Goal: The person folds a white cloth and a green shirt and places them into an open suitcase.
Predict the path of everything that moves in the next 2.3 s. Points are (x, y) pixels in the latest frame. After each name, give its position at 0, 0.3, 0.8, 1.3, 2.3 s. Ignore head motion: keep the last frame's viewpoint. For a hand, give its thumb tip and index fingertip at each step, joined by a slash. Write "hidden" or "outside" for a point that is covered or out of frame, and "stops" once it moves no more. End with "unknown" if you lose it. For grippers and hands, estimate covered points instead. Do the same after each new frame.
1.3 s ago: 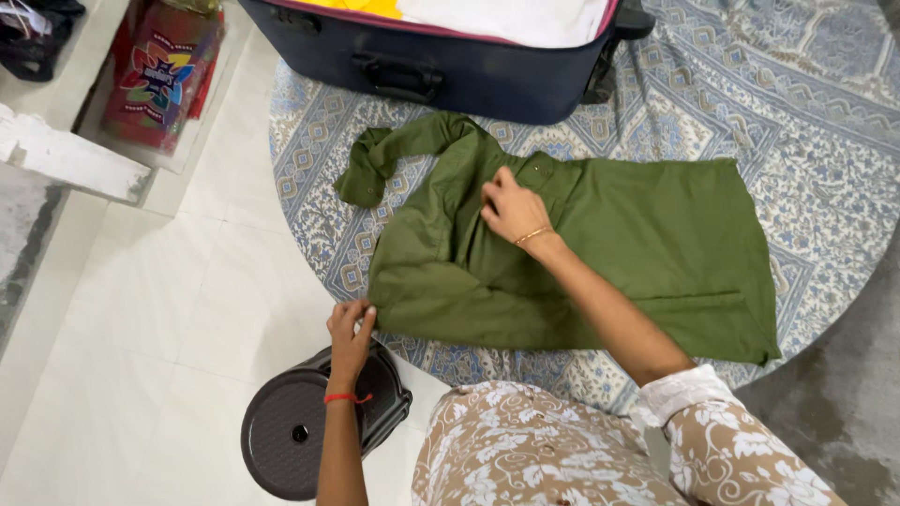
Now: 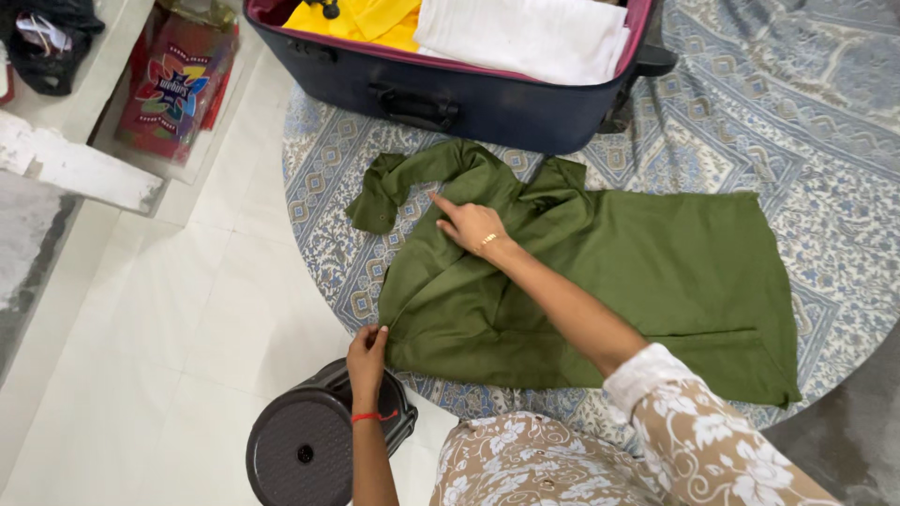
left hand: (383, 328)/(381, 329) (377, 324)/(377, 324) (373, 326)/(369, 325) (441, 317)/(437, 307) (402, 302)/(421, 297)
right hand: (442, 224)/(435, 197) (424, 205)/(425, 200) (418, 218)/(408, 213) (499, 206)/(500, 184) (669, 323)/(659, 312)

